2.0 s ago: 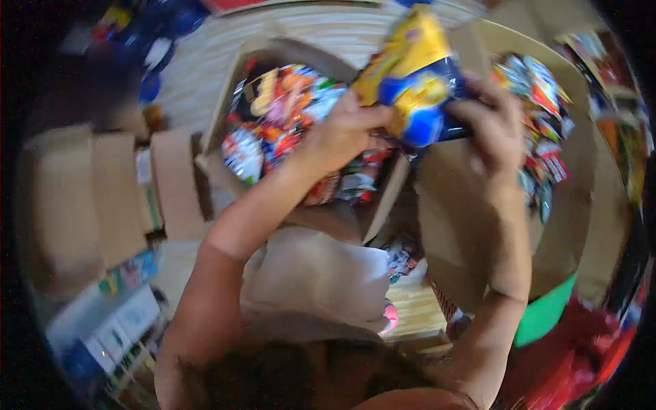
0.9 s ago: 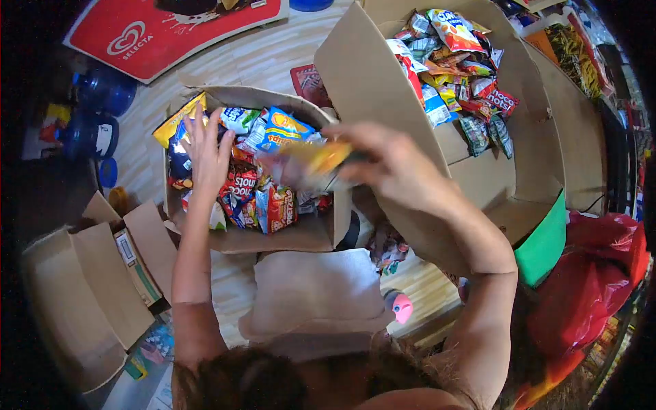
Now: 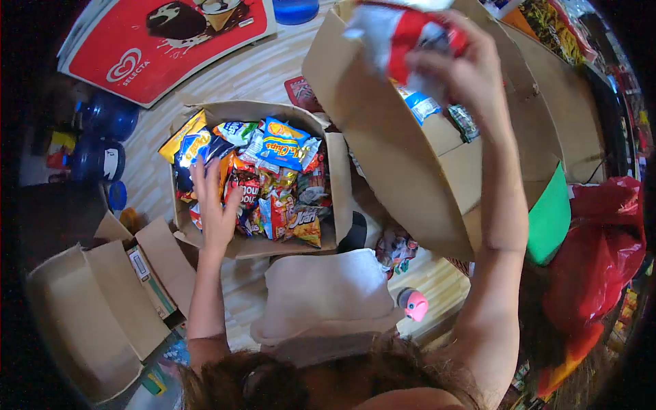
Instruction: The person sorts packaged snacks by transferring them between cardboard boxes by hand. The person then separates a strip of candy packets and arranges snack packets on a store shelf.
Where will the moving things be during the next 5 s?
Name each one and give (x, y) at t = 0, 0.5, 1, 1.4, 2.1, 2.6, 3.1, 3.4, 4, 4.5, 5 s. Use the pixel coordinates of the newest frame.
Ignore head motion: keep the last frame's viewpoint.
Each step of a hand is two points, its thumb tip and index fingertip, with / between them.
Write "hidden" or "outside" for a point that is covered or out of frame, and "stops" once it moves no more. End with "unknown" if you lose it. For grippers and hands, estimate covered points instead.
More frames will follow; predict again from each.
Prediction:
red and white snack bag: (402, 39) (285, 225) stops
light blue chip bag: (420, 105) (420, 105) (379, 53) (377, 48) (245, 160) (305, 183) stops
bunch of green and dark red snack packets: (463, 123) (463, 123) (463, 123) (463, 123) (463, 123) (463, 123) (462, 126) (464, 117) (284, 179) (279, 206) (292, 177)
left hand: (237, 189)/(220, 163) (290, 182)/(269, 146) (283, 198)/(278, 179) (309, 181)/(310, 158) (431, 180)/(431, 155) (409, 188)/(432, 163) (410, 186)/(432, 159) (408, 188)/(431, 158) (269, 165)/(258, 93) (268, 218)/(282, 199) (260, 215)/(269, 211)
right hand: (411, 61)/(413, 29) (360, 97)/(352, 79) (384, 66)/(389, 57) (375, 59)/(375, 56) (266, 159)/(252, 150) (396, 116)/(392, 104) (464, 112)/(465, 104) (475, 105)/(471, 99) (326, 166)/(318, 145) (360, 129)/(352, 114) (404, 83)/(420, 57)

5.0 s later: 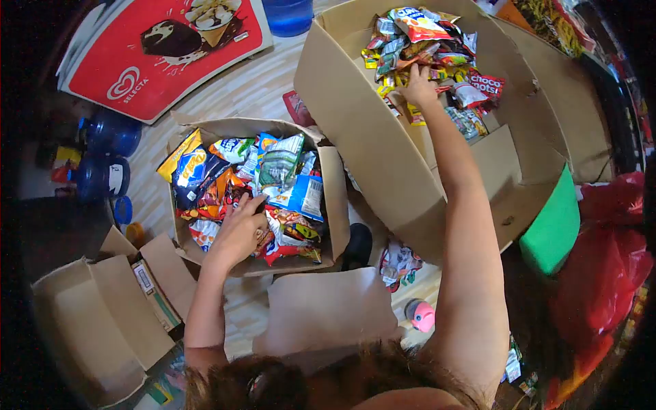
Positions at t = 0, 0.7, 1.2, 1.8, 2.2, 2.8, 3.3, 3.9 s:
strip of yellow sachets: (414, 109) (415, 118) (487, 97) outside hidden (268, 373) (278, 375) (215, 334)
left hand: (254, 234)/(262, 229) (262, 246)/(267, 230) (366, 288)/(384, 259) (511, 409)/(570, 360) unknown
right hand: (399, 90)/(414, 62) (424, 128)/(417, 117) (523, 118)/(535, 79) unknown

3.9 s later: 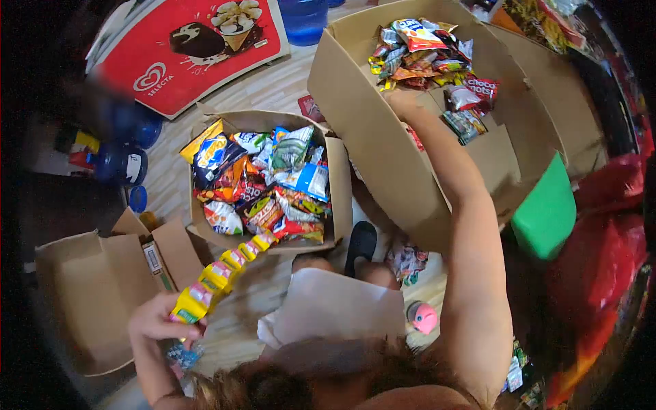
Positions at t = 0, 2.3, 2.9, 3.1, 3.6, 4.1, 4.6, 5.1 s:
strip of yellow sachets: (215, 279) hidden outside outside outside outside outside outside

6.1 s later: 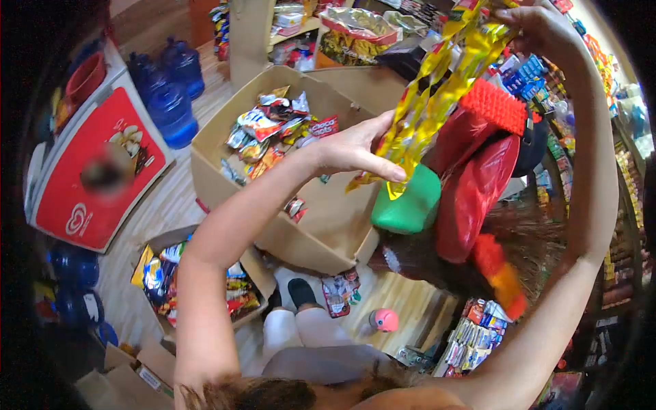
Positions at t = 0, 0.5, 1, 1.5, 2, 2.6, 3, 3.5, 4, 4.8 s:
strip of yellow sachets: (436, 92) (465, 16) (456, 56) (448, 52) stops
orange Golden Crunch packet: (264, 164) (264, 164) (264, 164) (264, 164) (271, 175) (313, 181) stops
green and silver snack packet: (232, 172) (232, 172) (232, 172) (232, 172) (232, 172) (235, 165) (252, 165) (233, 157) (185, 216) (199, 235)
white and orange Clover chip bag: (258, 124) (258, 124) (258, 124) (258, 124) (258, 124) (258, 124) (258, 124) (258, 124) (260, 130) (201, 268)
left hand: (404, 184)/(420, 115) (362, 122)/(373, 100) (262, 129)/(262, 125) (238, 147)/(241, 139) (239, 188)/(233, 181) (248, 200)/(236, 185) (252, 187)/(232, 162) (232, 169)/(220, 157) (186, 223)/(176, 203) (179, 238)/(162, 221)
right hand: (503, 15)/outside outside (468, 34)/(472, 31) (292, 107)/(299, 103) (277, 172)/(279, 169) (248, 173)/(245, 156) (265, 153)/(260, 147) (239, 134)/(236, 137) (257, 169)/(252, 153) (214, 236)/(200, 221)

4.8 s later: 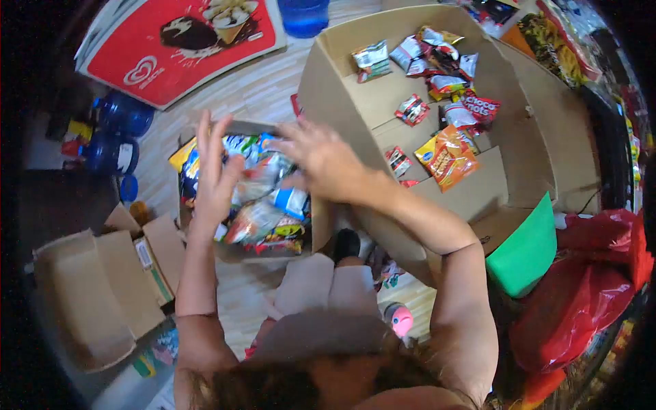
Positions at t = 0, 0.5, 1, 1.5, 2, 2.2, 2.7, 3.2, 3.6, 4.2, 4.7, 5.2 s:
green and silver snack packet: (279, 147) (283, 163) stops
white and orange Clover chip bag: (258, 190) (245, 153) stops
black and red snack bag: (442, 60) (444, 60) (428, 32) (251, 203) (226, 187) (228, 191) (199, 217) stops
red Choco Knots packet: (460, 116) (460, 116) (460, 116) (460, 116) (460, 116) (460, 116) (460, 116) (446, 111) (465, 82) (230, 189) (241, 197) (223, 194)
green and yellow snack packet: (461, 137) (461, 137) (461, 137) (461, 137) (461, 137) (461, 137) (461, 137) (461, 137) (461, 137) (461, 137) (441, 120) (305, 134)
left hand: (244, 154)/(228, 116) (375, 160)/(371, 123) (340, 119)/(297, 60) (228, 203)/(227, 199) (170, 194)/(170, 189) (165, 197)/(164, 194) (172, 185)/(164, 181) (245, 189)/(239, 168) (264, 211)/(260, 189) (245, 219)/(221, 188) (234, 212)/(223, 183) (259, 188)/(236, 146)
right hand: (297, 169)/(289, 140) (442, 76)/(460, 56) (428, 64)/(439, 39) (261, 221)/(255, 185) (292, 173)/(292, 161) (248, 215)/(248, 179) (390, 101)/(397, 89) (445, 120)/(455, 122) (462, 103)/(473, 96) (371, 163)/(363, 147) (440, 130)/(454, 107) (316, 136)/(312, 119)

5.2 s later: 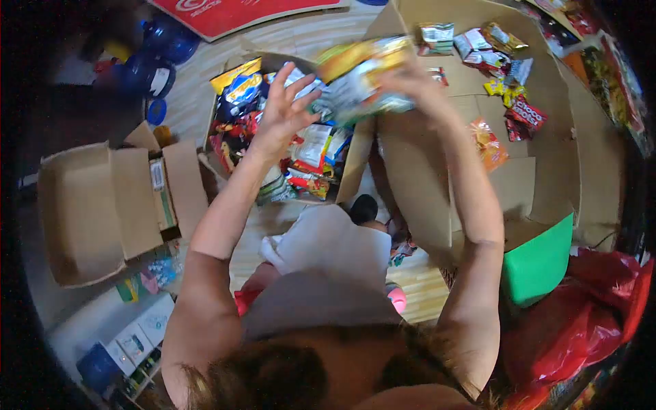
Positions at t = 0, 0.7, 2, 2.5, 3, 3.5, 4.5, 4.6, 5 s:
green and yellow snack packet: (364, 80) (280, 107) (280, 107) (280, 107) (280, 107) hidden hidden hidden hidden
yellow and grey-green snack packet: (436, 39) (437, 39) (251, 76) stops
red and silver snack packet: (470, 44) (470, 44) (467, 45) (446, 6) (335, 90) (337, 80) stops
bunch of gold, silver and red snack packets: (509, 59) (509, 59) (509, 59) (509, 59) (509, 59) (511, 67) (503, 50) (512, 40) (275, 128)
left hand: (312, 111)/(295, 69) (267, 98)/(260, 83) (299, 117)/(285, 95) (324, 130)/(321, 103) (330, 143)/(320, 120) (328, 110)/(325, 106) (302, 106)/(302, 102) (300, 109)/(298, 105) (240, 124)/(251, 103)
right hand: (384, 76)/(380, 63) (431, 55)/(433, 35) (476, 62)/(469, 41) (442, 40)/(456, 9) (370, 81)/(368, 54) (512, 93)/(531, 81) (508, 48)/(515, 37) (519, 43)/(526, 36) (301, 127)/(285, 106)

